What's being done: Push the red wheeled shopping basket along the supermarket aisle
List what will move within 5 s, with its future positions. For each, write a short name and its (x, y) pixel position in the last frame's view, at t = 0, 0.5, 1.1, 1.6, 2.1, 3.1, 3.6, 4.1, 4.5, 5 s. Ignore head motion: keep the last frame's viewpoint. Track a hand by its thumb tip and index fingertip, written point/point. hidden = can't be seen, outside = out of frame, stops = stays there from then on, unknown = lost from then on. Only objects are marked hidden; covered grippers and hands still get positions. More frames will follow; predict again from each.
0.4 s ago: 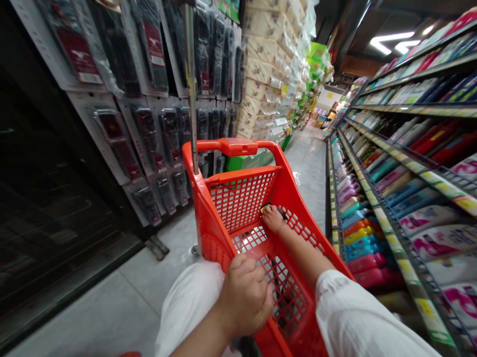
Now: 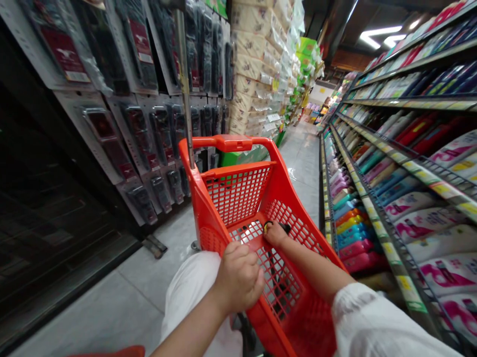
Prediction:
red wheeled shopping basket: (255, 236) (255, 239) (253, 236) (256, 232) (256, 236) (248, 227) (252, 223) (251, 232) (251, 242) (250, 235)
yellow and gray scrubbing pad: (270, 228) (303, 251) (295, 265) (291, 221) (309, 265) (266, 189) (259, 215) (284, 240) (281, 221) (284, 204)
right hand: (269, 237)/(268, 237) (293, 258)/(295, 261) (300, 275)/(301, 275) (294, 231)/(296, 232) (314, 278)/(314, 280) (265, 200)/(260, 194) (257, 222)/(256, 222) (280, 246)/(279, 246) (285, 237)/(286, 236) (282, 222)/(283, 220)

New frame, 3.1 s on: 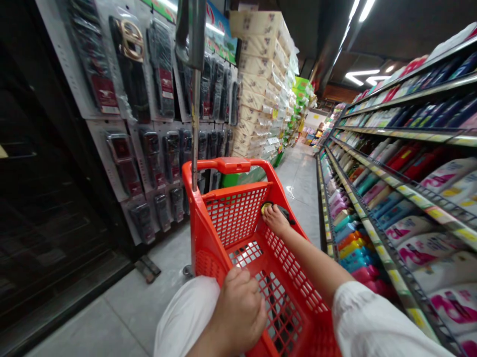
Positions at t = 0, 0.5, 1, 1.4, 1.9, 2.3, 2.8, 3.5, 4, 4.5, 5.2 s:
red wheeled shopping basket: (253, 250) (257, 245) (256, 255) (256, 266) (255, 259) (254, 259) (250, 253) (255, 256) (255, 260) (255, 261) (260, 254)
yellow and gray scrubbing pad: (268, 209) (261, 236) (288, 264) (284, 244) (287, 226) (279, 244) (263, 224) (271, 253) (280, 212) (301, 289) (318, 280)
right hand: (267, 221)/(262, 215) (259, 244)/(258, 244) (284, 272)/(282, 272) (288, 262)/(290, 260) (286, 245)/(286, 243) (282, 258)/(282, 258) (262, 232)/(262, 231) (264, 263)/(264, 261) (278, 226)/(276, 222) (305, 306)/(307, 307) (324, 302)/(328, 304)

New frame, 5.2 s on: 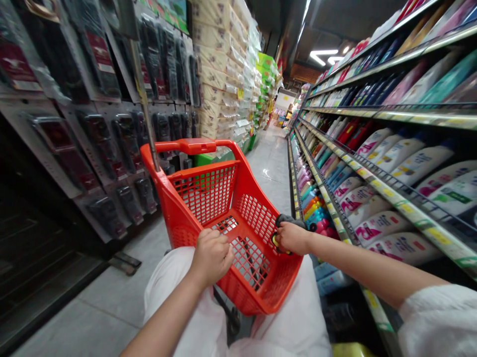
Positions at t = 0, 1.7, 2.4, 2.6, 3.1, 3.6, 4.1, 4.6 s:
yellow and gray scrubbing pad: (279, 235) (201, 237) (237, 225) (240, 236) (260, 199) (267, 203) (253, 173) (267, 218)
left hand: (233, 246)/(225, 260) (232, 250)/(229, 262) (233, 246)/(228, 260) (233, 247)/(229, 260) (240, 233)/(231, 245) (235, 242)/(231, 252) (233, 241)/(229, 247) (213, 218)/(207, 226)
right hand: (283, 248)/(286, 249) (198, 251)/(192, 251) (236, 235)/(233, 232) (237, 244)/(235, 241) (265, 210)/(258, 207) (272, 215)/(261, 209) (257, 185)/(248, 178) (272, 230)/(262, 223)

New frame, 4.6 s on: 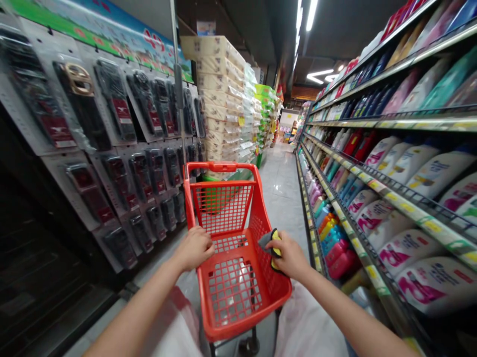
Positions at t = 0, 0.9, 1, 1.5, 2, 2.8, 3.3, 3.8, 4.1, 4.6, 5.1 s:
red wheeled shopping basket: (233, 244) (223, 228) (222, 226) (216, 224) (218, 228) (221, 228) (215, 227) (215, 229) (216, 224) (225, 221) (223, 219)
yellow and gray scrubbing pad: (271, 244) (255, 223) (255, 215) (271, 193) (282, 192) (302, 179) (283, 183) (288, 188) (290, 187) (297, 188) (267, 203)
left hand: (213, 247)/(208, 255) (250, 272)/(246, 281) (243, 274)/(239, 286) (191, 269)/(181, 284) (184, 268)/(168, 289) (246, 231)/(234, 242) (236, 236)/(222, 247) (238, 233)/(225, 245) (240, 229)/(231, 241) (250, 224)/(245, 235) (249, 221)/(244, 231)
right hand: (277, 258)/(266, 249) (255, 230)/(250, 223) (256, 219)/(251, 213) (271, 197)/(266, 191) (282, 195)/(277, 189) (297, 180)/(298, 174) (279, 190)/(279, 182) (283, 186)/(289, 183) (288, 183)/(296, 180) (296, 190)/(296, 187) (269, 211)/(260, 206)

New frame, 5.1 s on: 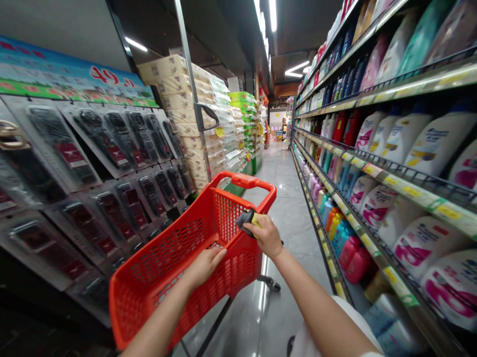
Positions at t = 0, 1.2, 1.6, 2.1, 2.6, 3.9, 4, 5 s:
red wheeled shopping basket: (198, 253) (205, 252) (204, 248) (198, 251) hidden (203, 241) (203, 245) (200, 246)
yellow and gray scrubbing pad: (250, 220) (267, 236) (261, 246) (256, 244) (254, 242) (247, 230) (237, 246) (229, 253)
right hand: (253, 230)/(242, 227) (264, 229)/(274, 215) (258, 237)/(269, 219) (252, 237)/(257, 222) (250, 239)/(256, 221) (242, 245)/(242, 223) (236, 260)/(233, 236) (233, 268)/(221, 246)

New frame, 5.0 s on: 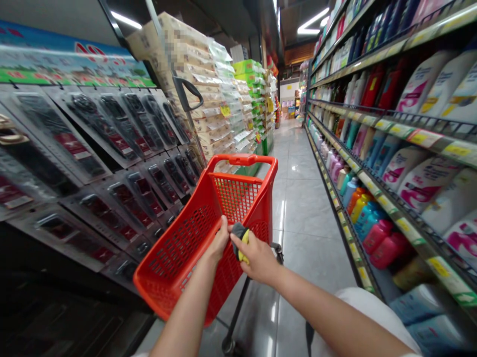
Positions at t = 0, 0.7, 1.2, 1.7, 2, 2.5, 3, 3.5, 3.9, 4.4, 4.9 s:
yellow and gray scrubbing pad: (241, 240) (268, 216) (268, 229) (253, 231) (263, 217) (254, 221) (264, 224) (248, 236) (246, 234) (266, 203) (268, 203)
left hand: (226, 214)/(249, 230) (244, 220)/(250, 222) (243, 219)/(252, 223) (242, 217)/(251, 221) (241, 216)/(252, 223) (235, 214)/(251, 222) (244, 220)/(253, 226) (244, 216)/(252, 225) (243, 216)/(249, 227) (247, 224)/(250, 231) (246, 223)/(248, 231)
right hand: (247, 255)/(233, 233) (272, 220)/(264, 204) (270, 226)/(264, 218) (253, 238)/(247, 231) (262, 211)/(262, 207) (252, 227)/(248, 216) (262, 223)/(259, 215) (252, 240)/(241, 231) (249, 241)/(238, 233) (270, 191)/(269, 185) (266, 200)/(274, 189)

